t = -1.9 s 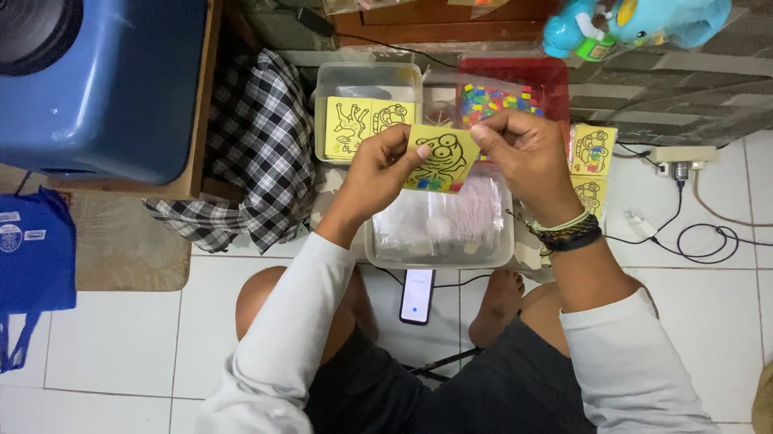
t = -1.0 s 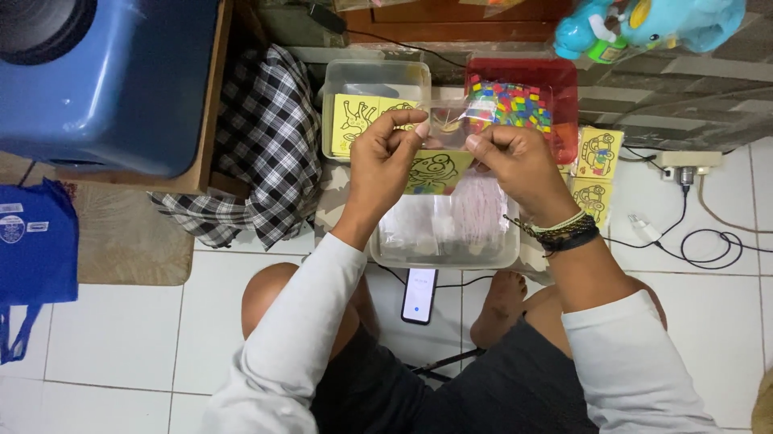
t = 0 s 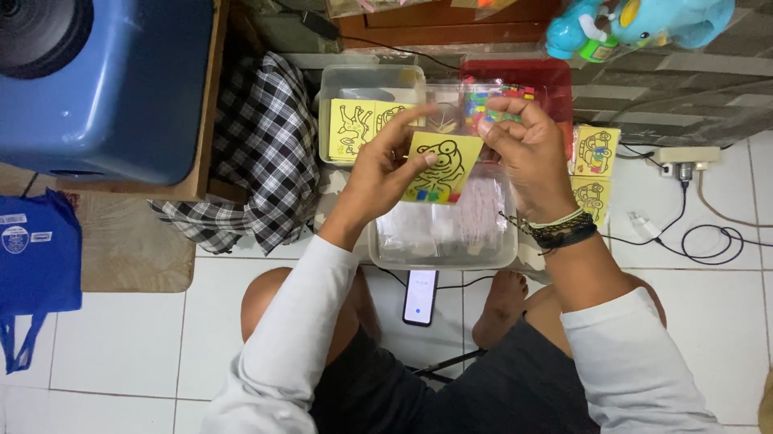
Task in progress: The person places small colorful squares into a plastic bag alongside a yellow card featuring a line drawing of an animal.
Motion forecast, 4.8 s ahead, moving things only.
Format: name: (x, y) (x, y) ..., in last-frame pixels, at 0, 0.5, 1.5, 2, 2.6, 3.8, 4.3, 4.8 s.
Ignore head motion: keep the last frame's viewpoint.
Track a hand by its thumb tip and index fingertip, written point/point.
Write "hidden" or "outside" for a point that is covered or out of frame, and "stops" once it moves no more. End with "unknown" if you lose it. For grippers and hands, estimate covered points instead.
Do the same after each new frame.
bagged yellow fish card with colored squares: (441, 168) (431, 161) (438, 161) (467, 153) (666, 182) (551, 193) hidden hidden
left hand: (437, 159)/(434, 109) (430, 150)/(435, 125) (421, 151)/(418, 145) (442, 151)/(441, 139) (437, 193)/(446, 183) (426, 215)/(432, 190) (433, 213)/(436, 205) (427, 202)/(430, 203)
right hand: (480, 124)/(490, 100) (463, 148)/(468, 107) (462, 144)/(469, 129) (506, 142)/(509, 135) (695, 167)/(728, 161) (626, 209)/(625, 204) (506, 193)/(505, 184) (484, 215)/(481, 179)

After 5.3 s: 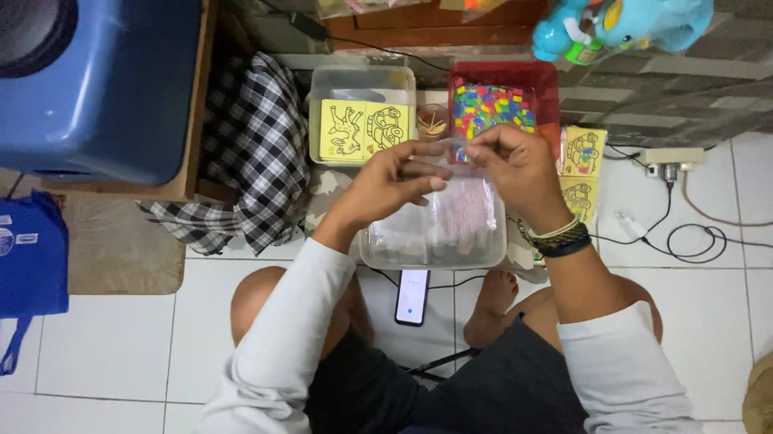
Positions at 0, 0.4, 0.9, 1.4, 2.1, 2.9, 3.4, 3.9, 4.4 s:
yellow card with car drawing: (388, 129) (388, 129) (388, 129) (388, 129) (409, 121) (443, 108) (471, 107) (463, 122) (425, 160)
clear plastic bag: (451, 163) (438, 151) (430, 147) (330, 86) (313, 82) (339, 91) (399, 127) (417, 137) (427, 145)
left hand: (440, 185)/(441, 151) (425, 175)/(427, 163) (428, 181)/(430, 158) (322, 117)/(320, 107) (305, 117)/(298, 115) (332, 126)/(327, 122) (403, 171)/(406, 160) (411, 170)/(414, 152) (426, 172)/(422, 161)
right hand: (471, 152)/(471, 144) (451, 163)/(461, 134) (439, 171)/(444, 168) (403, 135)/(400, 123) (360, 124)/(349, 115) (473, 109)/(474, 111) (504, 109)/(508, 121) (503, 117)/(503, 122) (449, 138)/(448, 133)

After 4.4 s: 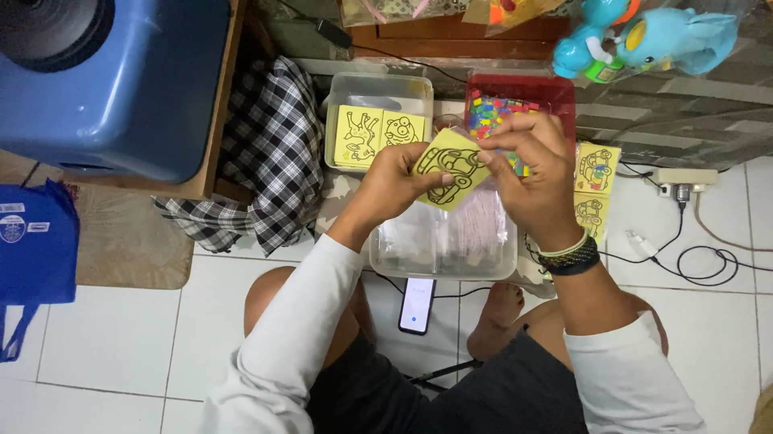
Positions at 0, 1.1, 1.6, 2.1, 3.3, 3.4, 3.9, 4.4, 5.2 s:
yellow card with car drawing: (451, 169) (439, 187) (433, 162) (426, 155) (439, 161) (439, 163) (443, 166) (446, 168) (446, 157)
clear plastic bag: (455, 154) (450, 168) (454, 136) (444, 125) (458, 140) (459, 141) (462, 141) (462, 143) (460, 136)
strip of small colorful squares: hidden hidden hidden hidden (497, 119) (491, 127) (485, 134) (472, 148) (459, 177)
left hand: (451, 181)/(447, 170) (454, 182)/(453, 151) (430, 166)/(425, 155) (426, 159)/(421, 145) (437, 169)/(433, 152) (440, 173)/(438, 156) (446, 173)/(443, 156) (451, 175)/(448, 156) (440, 162)/(439, 156)
right hand: (479, 149)/(478, 144) (468, 165)/(469, 158) (546, 105)/(539, 105) (521, 152)/(518, 144) (505, 124)/(509, 110) (501, 128)/(503, 112) (486, 138)/(485, 112) (480, 128)/(475, 123) (485, 124)/(481, 129)

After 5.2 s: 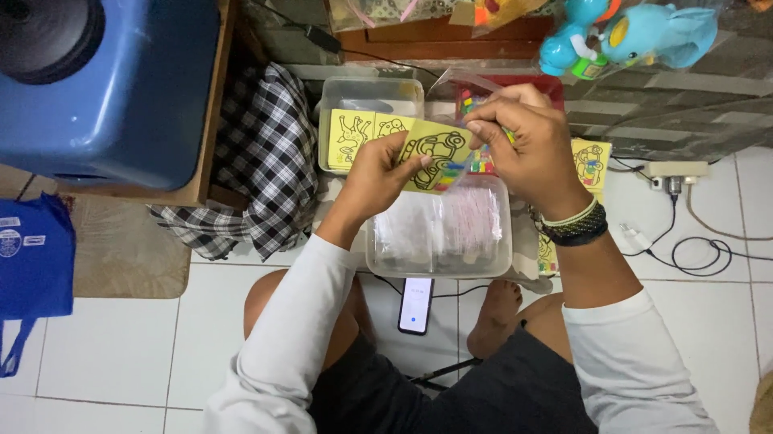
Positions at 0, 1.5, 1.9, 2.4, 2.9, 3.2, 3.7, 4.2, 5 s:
yellow card with car drawing: (435, 157) (373, 122) (372, 120) (396, 132) (434, 158) (440, 163) (436, 161) (434, 155) (429, 170)
clear plastic bag: (447, 135) (384, 92) (384, 91) (410, 103) (450, 141) (454, 147) (450, 142) (447, 134) (434, 149)
strip of small colorful squares: (448, 176) (377, 137) (383, 138) (409, 144) (444, 171) (452, 179) (449, 178) (449, 174) (452, 180)
small wooden stick: hidden hidden hidden (491, 114) (481, 127) (463, 143) hidden hidden hidden
left hand: (429, 162)/(428, 156) (359, 129)/(361, 122) (360, 129)/(360, 116) (388, 136)/(382, 136) (426, 165)/(415, 166) (432, 170)/(426, 170) (431, 167)/(426, 164) (425, 160)/(427, 156) (416, 133)/(421, 119)
right hand: (470, 122)/(467, 127) (435, 128)/(447, 112) (443, 116)/(444, 119) (507, 103)/(514, 106) (491, 116)/(501, 113) (468, 132)/(476, 120) (464, 133)/(463, 114) (484, 120)/(505, 76) (453, 129)/(452, 136)

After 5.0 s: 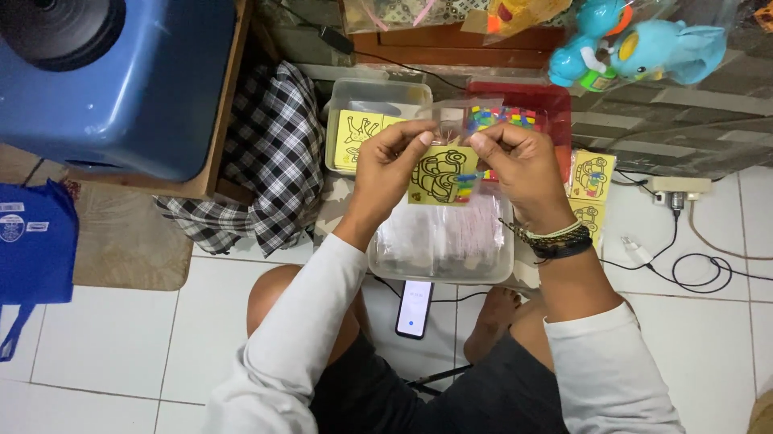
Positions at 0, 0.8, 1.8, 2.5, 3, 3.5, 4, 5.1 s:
yellow card with car drawing: (442, 175) (431, 167) (432, 167) (431, 169) (446, 177) (467, 171) (613, 185) (587, 218)
clear plastic bag: (448, 154) (442, 143) (437, 159) (431, 166) (446, 175) (467, 169) (612, 183) (588, 218)
strip of small colorful squares: (465, 186) (453, 180) (452, 177) (449, 176) (469, 192) (489, 187) (638, 198) (585, 230)
left hand: (431, 138)/(437, 124) (433, 152)/(436, 129) (426, 151)/(427, 141) (425, 153)/(422, 149) (425, 154)/(423, 146) (443, 156)/(438, 149) (454, 154)/(448, 158) (421, 175)/(419, 174)
right hand: (469, 135)/(466, 142) (480, 129)/(496, 89) (463, 153)/(464, 137) (461, 160)/(467, 153) (481, 146)/(489, 144) (497, 158)/(506, 151) (662, 179)/(677, 175) (549, 259)/(551, 256)

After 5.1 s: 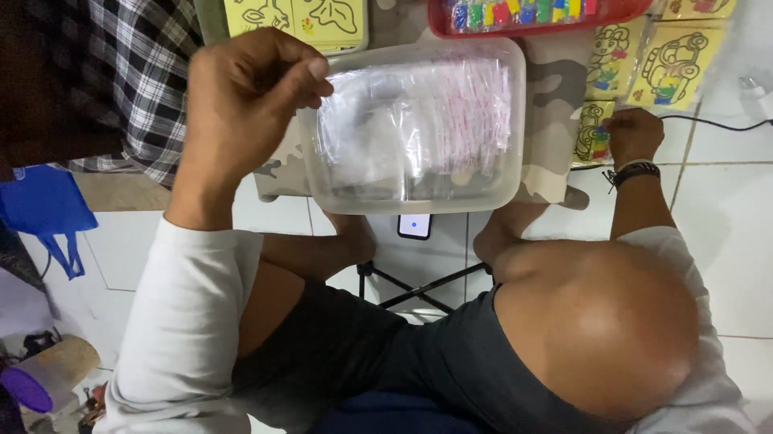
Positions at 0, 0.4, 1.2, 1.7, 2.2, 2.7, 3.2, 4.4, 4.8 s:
clear plastic bag: hidden hidden hidden (401, 97) (399, 97) (349, 38) (345, 48) outside outside
left hand: (324, 67)/(320, 65) (372, 126)/(381, 86) (376, 125)/(387, 87) (385, 111)/(384, 115) (347, 102)/(365, 102) (346, 87)/(357, 61) (337, 95)/(336, 63) (64, 6)/outside (62, 3)/outside
right hand: (607, 126)/(611, 121) (605, 120)/(610, 118) (691, 110)/(694, 93) (546, 31)/outside (440, 75)/(432, 60) outside (370, 95)/(373, 77) (334, 42)/outside outside

